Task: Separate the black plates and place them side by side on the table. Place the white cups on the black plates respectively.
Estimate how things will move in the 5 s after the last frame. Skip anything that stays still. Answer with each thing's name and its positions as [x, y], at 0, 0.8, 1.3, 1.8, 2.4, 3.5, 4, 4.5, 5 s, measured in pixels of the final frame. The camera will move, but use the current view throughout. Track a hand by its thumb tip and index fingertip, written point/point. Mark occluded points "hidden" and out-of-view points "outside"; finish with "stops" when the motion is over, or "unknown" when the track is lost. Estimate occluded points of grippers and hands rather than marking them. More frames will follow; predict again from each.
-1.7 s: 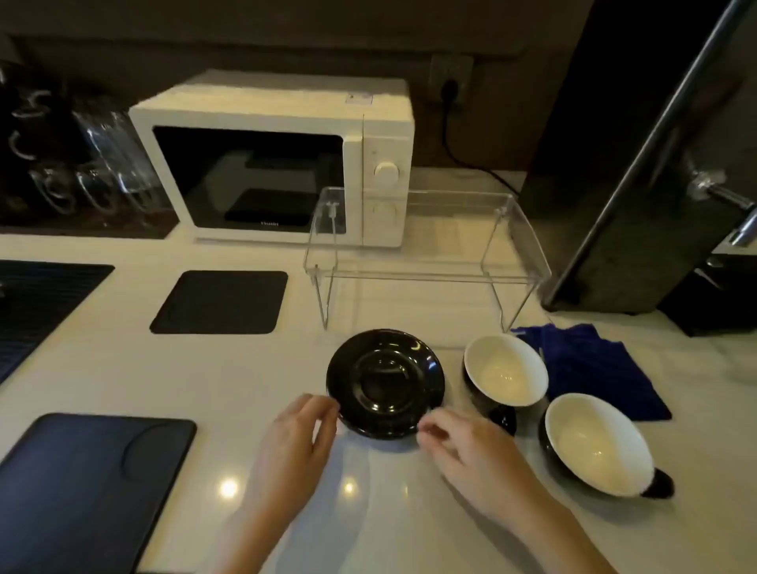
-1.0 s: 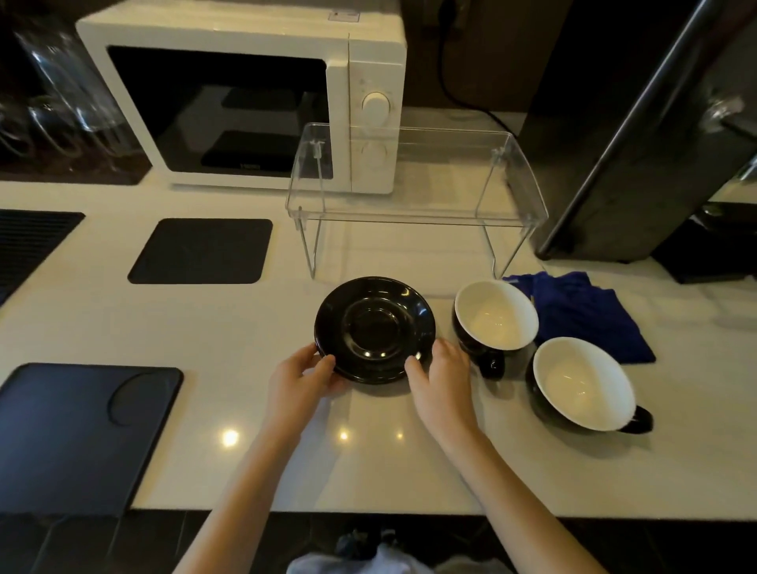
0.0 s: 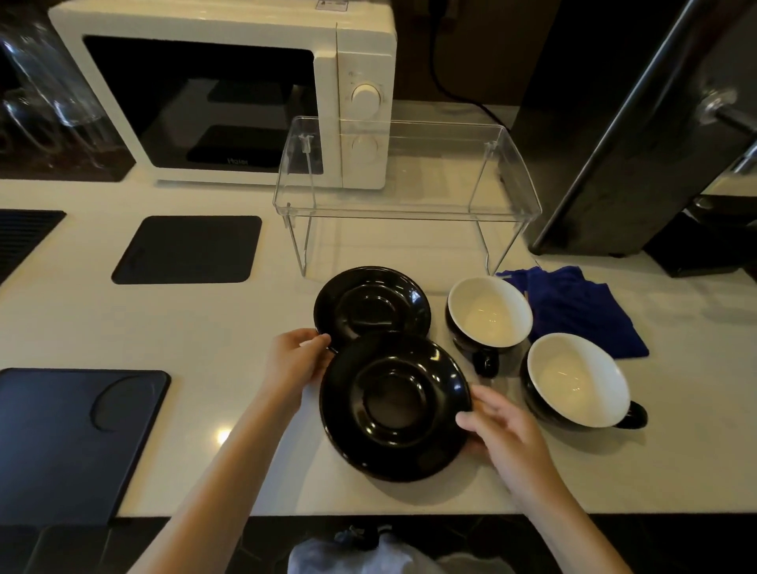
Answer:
black saucer: [395, 406] [381, 414] stops
black saucer: [371, 310] [358, 296] stops
black cup with white interior: [488, 316] [488, 316] [488, 316] [488, 316] [490, 309] [362, 278] stops
black cup with white interior: [576, 382] [576, 382] [576, 382] [569, 379] [564, 374] [396, 393] [382, 399] stops
left hand: [326, 336]/[335, 342] [317, 317]/[321, 318] [344, 315]/[340, 313] [488, 359]/[491, 371] [473, 338]/[481, 365] [340, 310]/[347, 337] [339, 308]/[350, 333] [316, 340]/[322, 340] [325, 422]/[333, 406]
right hand: [457, 417]/[448, 401] [438, 410]/[422, 391] [448, 399]/[443, 365] [619, 381]/[624, 367] [611, 384]/[601, 409] [435, 365]/[450, 392] [423, 372]/[430, 392] [441, 366]/[431, 370] [438, 419]/[429, 399]

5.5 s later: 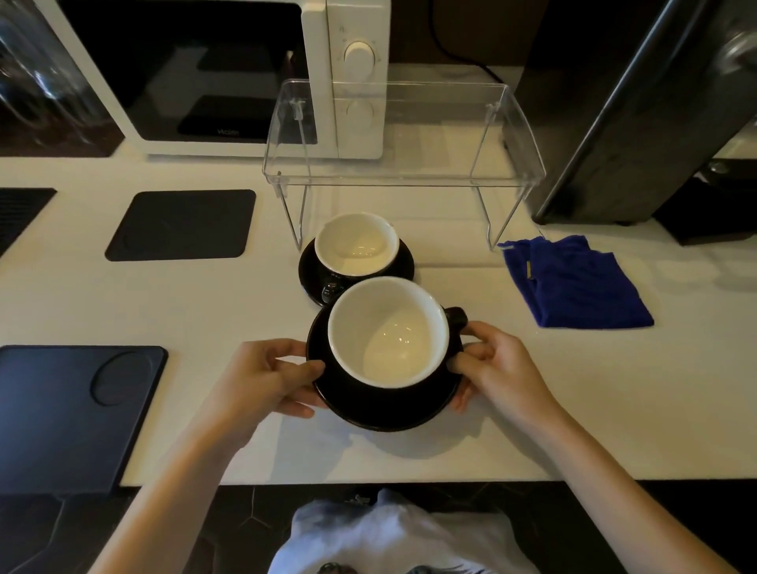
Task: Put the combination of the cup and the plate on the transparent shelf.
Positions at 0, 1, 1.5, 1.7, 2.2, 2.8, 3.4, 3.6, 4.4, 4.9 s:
black saucer: [384, 365] [461, 111] [453, 137] [452, 141] [455, 133] [462, 125] [461, 118] stops
black cup with white interior: [388, 334] [470, 60] [460, 101] [459, 104] [463, 93] [471, 87] stops
left hand: [322, 366]/[328, 357] [406, 115]/[411, 121] [409, 141]/[410, 142] [407, 142]/[408, 145] [457, 157]/[422, 116] [466, 147]/[429, 119] [462, 135]/[430, 101] [426, 135]/[419, 115] [306, 276]/[308, 278] [298, 292]/[305, 287]
right hand: [450, 362]/[437, 336] [524, 98]/[513, 92] [504, 128]/[504, 116] [504, 131]/[504, 123] [533, 134]/[524, 133] [531, 136]/[520, 139] [528, 136]/[518, 140] [521, 125]/[527, 103] [402, 274]/[402, 260] [405, 287]/[404, 272]

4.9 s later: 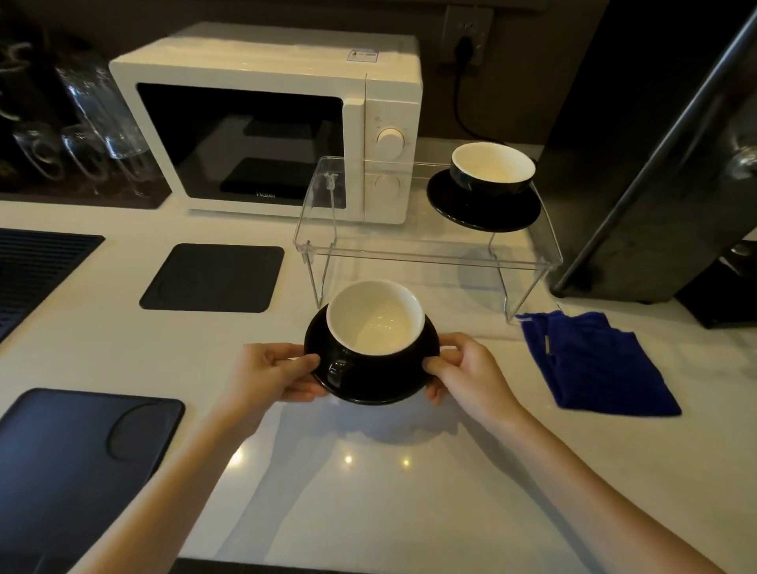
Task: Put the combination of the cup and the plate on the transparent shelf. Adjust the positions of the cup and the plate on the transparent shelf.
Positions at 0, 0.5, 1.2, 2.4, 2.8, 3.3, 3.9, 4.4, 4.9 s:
black saucer: [371, 353] [368, 258] [369, 216] [366, 199] [366, 191] stops
black cup with white interior: [375, 324] [371, 214] [371, 183] [370, 167] [369, 160] stops
left hand: [318, 360]/[326, 355] [297, 265]/[305, 262] [318, 223]/[321, 221] [304, 237]/[325, 248] [304, 236]/[322, 243] stops
right hand: [423, 361]/[422, 345] [436, 261]/[431, 243] [416, 220]/[421, 209] [364, 233]/[374, 226] [363, 220]/[369, 214] [362, 212]/[371, 205] [381, 214]/[388, 205] [340, 229]/[350, 235] [352, 215]/[366, 209]

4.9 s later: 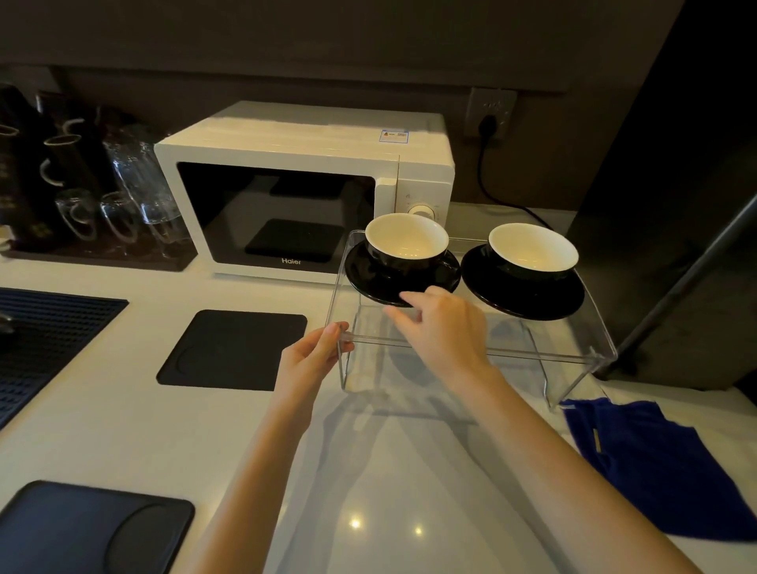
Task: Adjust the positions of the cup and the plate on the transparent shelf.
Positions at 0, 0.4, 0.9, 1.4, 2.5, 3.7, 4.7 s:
left hand: [337, 325]/[353, 326] [338, 324]/[353, 326] [339, 325]/[350, 325] [463, 347]/[448, 333] [464, 345]/[450, 337] [412, 349]/[414, 341] [414, 348]/[416, 340]
right hand: [386, 302]/[399, 292] [412, 300]/[414, 290] [423, 303]/[424, 284] [564, 314]/[562, 291] [530, 319]/[545, 311] [440, 290]/[445, 285] [443, 299]/[446, 279]

